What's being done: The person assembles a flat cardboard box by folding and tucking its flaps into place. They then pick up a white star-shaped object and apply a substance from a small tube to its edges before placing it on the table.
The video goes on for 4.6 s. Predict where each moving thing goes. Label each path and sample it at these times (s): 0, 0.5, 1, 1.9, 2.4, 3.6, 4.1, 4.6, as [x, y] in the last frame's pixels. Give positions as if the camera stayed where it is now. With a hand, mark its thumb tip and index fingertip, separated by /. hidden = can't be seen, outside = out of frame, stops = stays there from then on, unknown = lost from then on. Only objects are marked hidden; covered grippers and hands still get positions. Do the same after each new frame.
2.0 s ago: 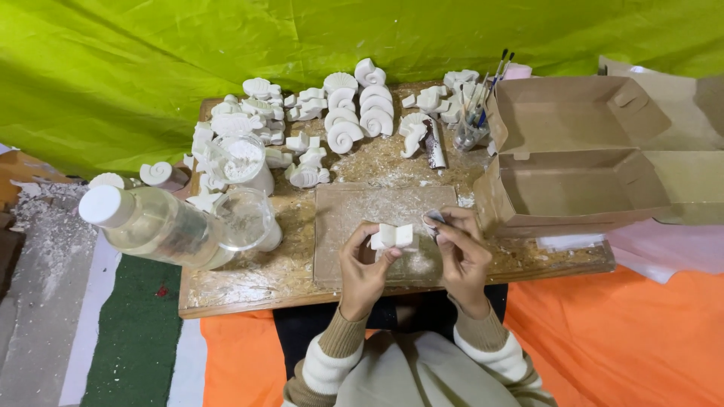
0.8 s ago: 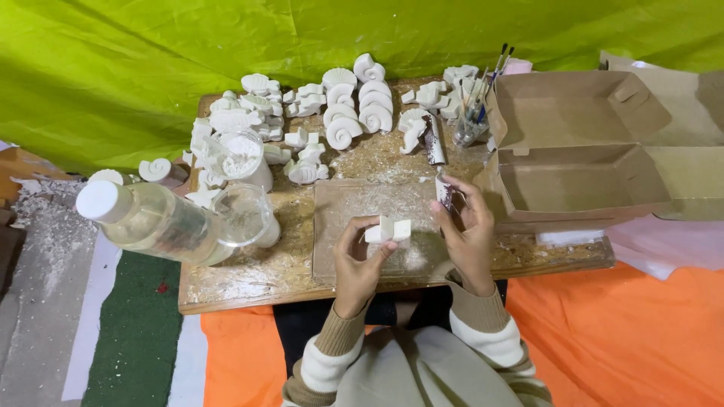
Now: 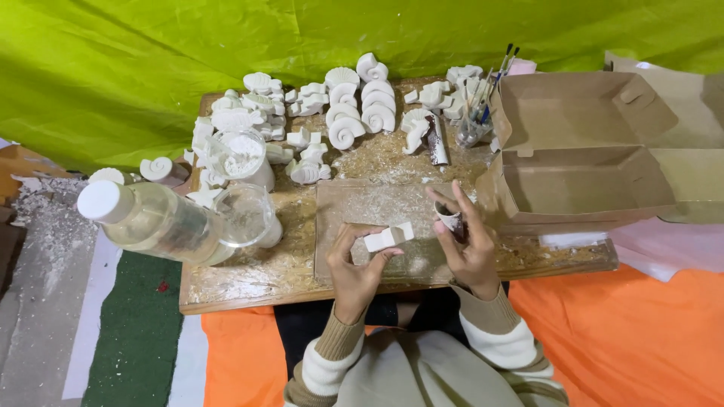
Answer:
white plaster star: [389, 237] [389, 229] [397, 239] [401, 233] [399, 236] [390, 239] [405, 242] [400, 251]
rolled sandpaper tube: [450, 218] [460, 216] [436, 222] [439, 233] [444, 213] [426, 226] [422, 224] [419, 223]
left hand: [404, 248]/[382, 233] [375, 225]/[383, 203] [386, 243]/[402, 218] [392, 243]/[397, 227] [389, 244]/[396, 229] [408, 246]/[378, 215] [389, 260]/[392, 231] [386, 243]/[386, 235]
right hand: [437, 221]/[454, 183] [455, 228]/[450, 185] [422, 234]/[415, 223] [431, 233]/[413, 232] [440, 220]/[424, 208] [428, 217]/[416, 207] [420, 236]/[415, 229] [412, 252]/[414, 243]

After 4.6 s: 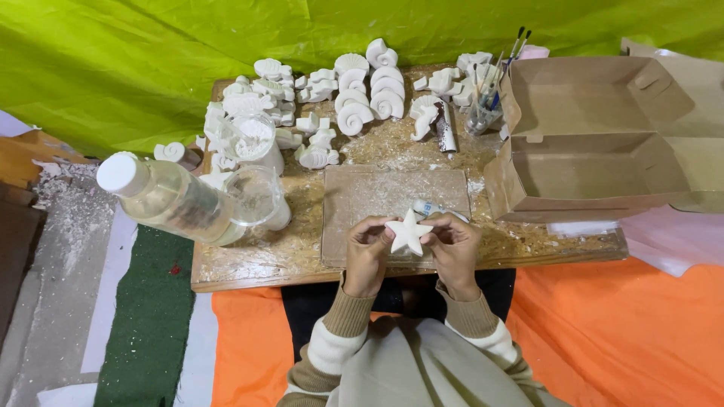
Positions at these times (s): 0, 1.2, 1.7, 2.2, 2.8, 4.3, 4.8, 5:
white plaster star: [408, 233] [414, 226] [413, 217] [388, 193] hidden [382, 210] stops
white plaster seahorse figure: [317, 92] [317, 92] [317, 92] [317, 92] [317, 92] hidden [409, 186] [410, 214]
left hand: [395, 225]/[395, 217] [394, 227]/[394, 228] [418, 245]/[411, 205] [374, 205]/[376, 176] [419, 169]/[410, 181] [335, 74]/[325, 76] [404, 171]/[393, 163] [407, 200]/[398, 190]
right hand: [421, 234]/[423, 226] [430, 228]/[436, 225] [426, 224]/[427, 214] [470, 205]/[468, 204] [462, 197]/[459, 201] [460, 207]/[460, 202] [460, 217]/[460, 209] [430, 225]/[435, 181]

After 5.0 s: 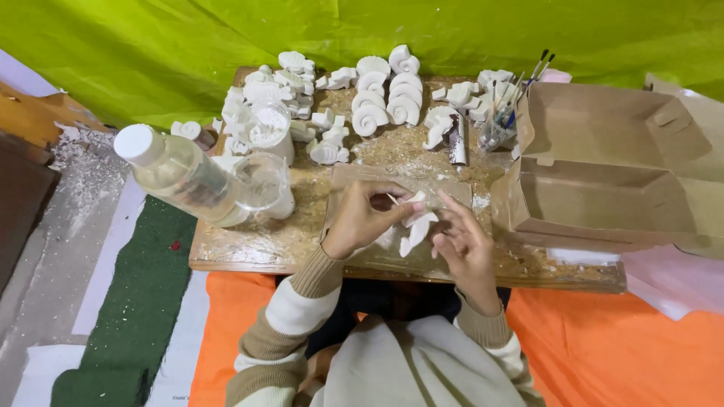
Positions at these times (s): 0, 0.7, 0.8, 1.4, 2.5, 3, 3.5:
rolled sandpaper tube: hidden hidden hidden hidden [444, 224] [423, 240] [437, 238]
white plaster seahorse figure: [417, 224] [418, 215] [421, 214] [418, 217] [391, 219] [392, 223] [396, 230]
left hand: [417, 210]/[409, 199] [423, 219]/[415, 198] [422, 214]/[415, 204] [426, 240]/[415, 202] [394, 224]/[384, 195] [396, 233]/[388, 202] [396, 228]/[390, 211]
right hand: [437, 236]/[446, 195] [431, 219]/[429, 212] [435, 220]/[429, 213] [434, 221]/[432, 222] [439, 228]/[441, 224] [414, 249]/[413, 233] [415, 240]/[434, 217]

